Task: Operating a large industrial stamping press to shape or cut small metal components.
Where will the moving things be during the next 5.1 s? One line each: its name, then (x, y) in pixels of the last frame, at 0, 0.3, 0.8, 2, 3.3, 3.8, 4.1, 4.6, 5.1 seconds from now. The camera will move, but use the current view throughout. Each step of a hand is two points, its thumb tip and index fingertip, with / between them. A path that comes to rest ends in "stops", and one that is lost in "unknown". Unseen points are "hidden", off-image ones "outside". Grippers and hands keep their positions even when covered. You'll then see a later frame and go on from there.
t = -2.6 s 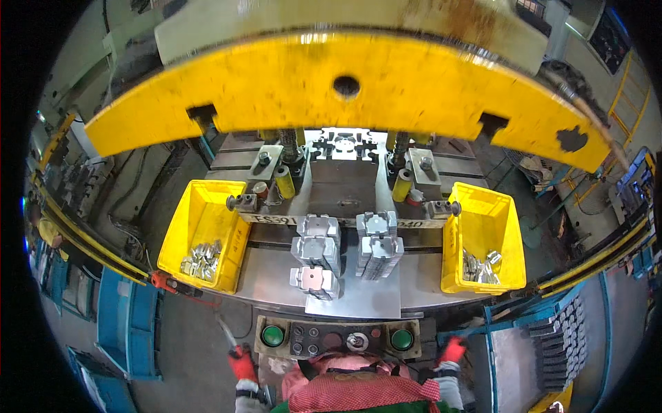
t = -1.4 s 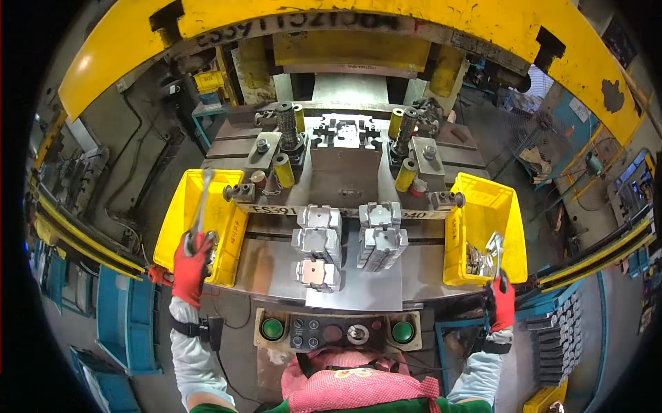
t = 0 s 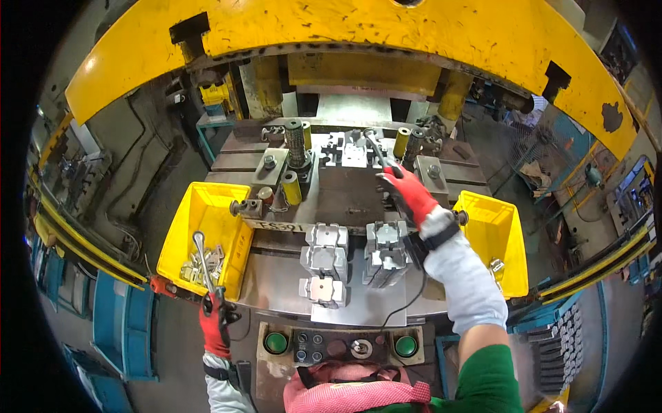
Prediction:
metal pick-up tool with red handle: (206, 271) (206, 300) (205, 316) (224, 338) (252, 338) (249, 332) (247, 329) (246, 328) (204, 338)
metal pick-up tool with red handle: (382, 157) (371, 160) (366, 158) (365, 160) (509, 302) (426, 333) (424, 332) (425, 333) (485, 333)
flat notched metal blank: (358, 138) (356, 150) stops
left hand: (212, 295)/(220, 292) (215, 323)/(218, 320) (219, 335)/(221, 334) (240, 351)/(240, 353) (262, 345)/(257, 345) (275, 340)/(255, 339) (274, 341)/(251, 340) (271, 340)/(253, 337) (224, 345)/(227, 348)
right hand: (383, 175)/(384, 172) (368, 179)/(379, 170) (369, 172)/(373, 171) (364, 175)/(371, 174) (490, 307)/(501, 301) (410, 346)/(429, 338) (408, 345)/(430, 338) (408, 345)/(430, 339) (466, 336)/(467, 339)

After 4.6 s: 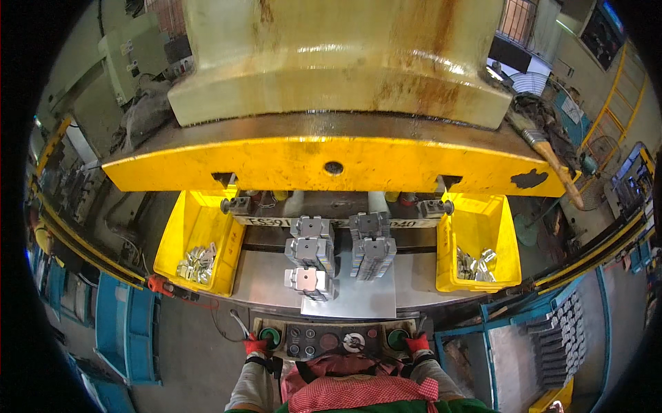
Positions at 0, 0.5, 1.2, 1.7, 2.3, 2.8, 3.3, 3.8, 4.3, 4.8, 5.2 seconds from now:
metal pick-up tool with red handle: (242, 326) (199, 334) (308, 147) (201, 278) (222, 284) (223, 302) (218, 318) (233, 330) (245, 322) stops
metal pick-up tool with red handle: (420, 327) (480, 325) (372, 146) (443, 284) (358, 155) (347, 153) (352, 150) (456, 190) (418, 323) stops
flat notched metal blank: hidden hidden hidden (370, 223) (340, 136) (339, 145) stops
left hand: (267, 337)/(249, 335) (219, 341)/(222, 344) (311, 164)/(309, 164) (206, 298)/(201, 302) (234, 316)/(227, 312) (238, 330)/(232, 326) (234, 341)/(228, 337) (247, 344)/(245, 346) (268, 336)/(251, 336) stops
right hand: (403, 339)/(426, 333) (461, 329)/(463, 332) (370, 168)/(373, 159) (440, 314)/(450, 292) (359, 176)/(361, 175) (346, 168)/(352, 168) (358, 161)/(355, 163) (448, 226)/(452, 210) (408, 336)/(418, 335) stops

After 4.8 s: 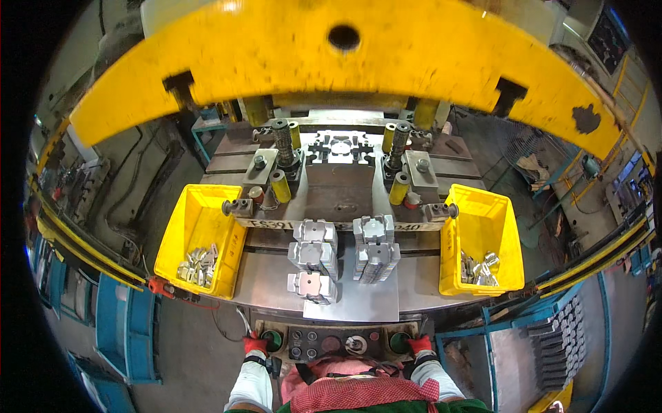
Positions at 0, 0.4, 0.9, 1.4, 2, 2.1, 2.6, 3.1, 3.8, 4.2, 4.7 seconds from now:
metal pick-up tool with red handle: (246, 324) (246, 324) (194, 302) (327, 154) (204, 280) (206, 271) (221, 278) (217, 302) (208, 330) (221, 344) (223, 347)
metal pick-up tool with red handle: (421, 328) (420, 328) (501, 305) (359, 151) (461, 281) (413, 279) (372, 161) (357, 154) (354, 161) (362, 158) (358, 149)
flat notched metal blank: hidden hidden hidden hidden (374, 227) (374, 227) (352, 141) (339, 146) stops
left hand: (267, 339)/(248, 337) (267, 337)/(249, 336) (215, 322)/(211, 319) (330, 163)/(317, 175) (209, 303)/(204, 305) (213, 301)/(210, 303) (233, 310)/(227, 306) (231, 329)/(225, 325) (226, 345)/(225, 345) (236, 354)/(237, 356) (238, 357)/(239, 359)
right hand: (404, 340)/(421, 337) (405, 339)/(420, 336) (483, 309)/(493, 306) (360, 160)/(364, 161) (456, 307)/(465, 290) (426, 311)/(430, 292) (380, 188)/(377, 187) (361, 166)/(361, 168) (356, 177)/(361, 177) (367, 171)/(365, 175) (359, 161)/(361, 163)

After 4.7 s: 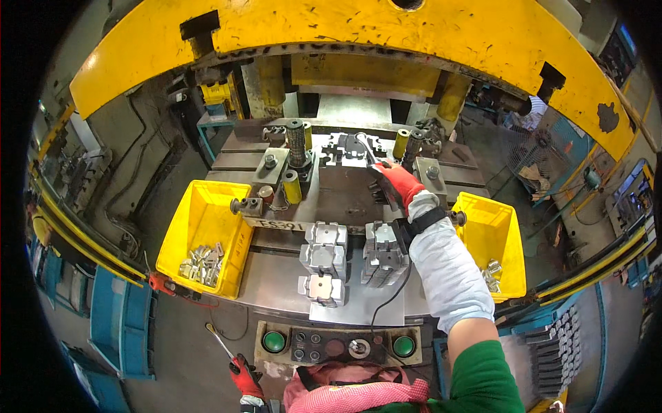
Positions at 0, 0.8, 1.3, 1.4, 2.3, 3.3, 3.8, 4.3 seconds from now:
metal pick-up tool with red handle: (224, 347) (236, 346) (238, 345) (237, 349) (242, 351) (242, 355) (246, 351) (242, 358)
metal pick-up tool with red handle: (370, 153) (368, 152) (370, 145) (374, 142) (370, 161) (377, 139) (357, 159) (365, 144)
left hand: (239, 357)/(240, 359) (249, 359)/(251, 361) (249, 360)/(251, 362) (249, 362)/(251, 364) (255, 366)/(254, 367) (256, 370)/(256, 371) (259, 365)/(257, 366) (256, 371)/(255, 373)
right hand: (371, 166)/(372, 167) (367, 160)/(376, 164) (369, 159)/(379, 162) (375, 158)/(383, 161) (372, 174)/(385, 173) (378, 160)/(388, 159) (358, 169)/(369, 174) (361, 155)/(365, 160)

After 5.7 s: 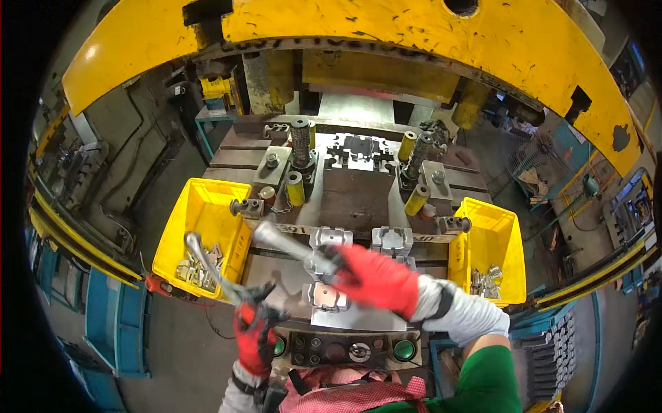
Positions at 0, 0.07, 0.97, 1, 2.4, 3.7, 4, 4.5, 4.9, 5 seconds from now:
metal pick-up tool with red handle: (219, 277) (225, 259) (167, 358) (166, 354) (180, 363) (237, 303) (215, 345) (248, 331) stops
metal pick-up tool with red handle: (302, 253) (283, 287) (228, 377) (228, 375) (238, 384) (425, 315) (484, 342) (422, 335) stops
left hand: (261, 318)/(254, 300) (283, 306)/(271, 283) (204, 369)/(205, 366) (204, 368)/(205, 365) (211, 375)/(212, 370) (280, 333)/(272, 318) (235, 350)/(234, 353) (270, 340)/(255, 341) (269, 342)/(248, 340) (268, 342)/(248, 340)
right hand: (339, 281)/(337, 250) (318, 314)/(314, 275) (367, 136)/(374, 127) (366, 139)/(373, 130) (355, 149)/(362, 137) (418, 347)/(429, 325) (469, 344)/(471, 344) (405, 348)/(423, 344) stops

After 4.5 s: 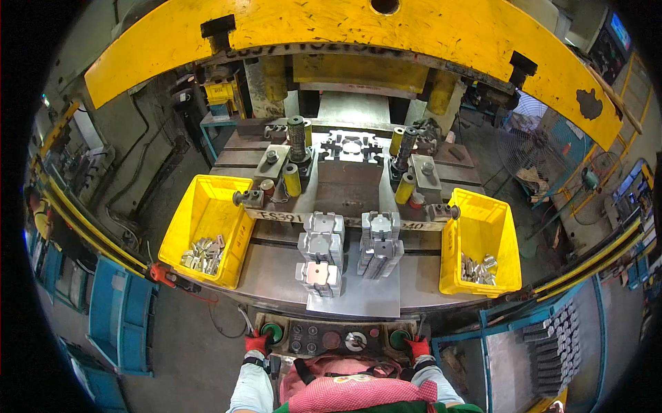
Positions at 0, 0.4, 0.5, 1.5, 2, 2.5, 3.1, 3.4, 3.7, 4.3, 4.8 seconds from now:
metal pick-up tool with red handle: (248, 323) (245, 321) (245, 322) (246, 322) (221, 222) (334, 151) (200, 269) (199, 259) (196, 277) (215, 291) (242, 326)
metal pick-up tool with red handle: (420, 328) (419, 329) (420, 330) (419, 330) (480, 235) (372, 147) (490, 281) (405, 252) (402, 213) (363, 160) (479, 325)
flat notched metal blank: hidden hidden hidden hidden hidden hidden (380, 224) (380, 224) (381, 184) (349, 150) (352, 150)
left hand: (269, 332)/(255, 334) (269, 334)/(249, 333) (268, 334)/(248, 333) (265, 332)/(255, 333) (222, 249)/(225, 244) (335, 157)/(338, 167) (203, 287)/(204, 291) (207, 285)/(217, 285) (206, 301)/(219, 300) (227, 317)/(235, 316) (258, 334)/(251, 339)
right hand: (404, 341)/(422, 338) (402, 341)/(420, 339) (401, 342)/(420, 340) (405, 341)/(419, 338) (469, 265)/(472, 252) (374, 162)/(378, 160) (482, 299)/(490, 289) (413, 282)/(418, 263) (409, 238)/(405, 227) (363, 168)/(365, 171) (459, 325)/(473, 324)

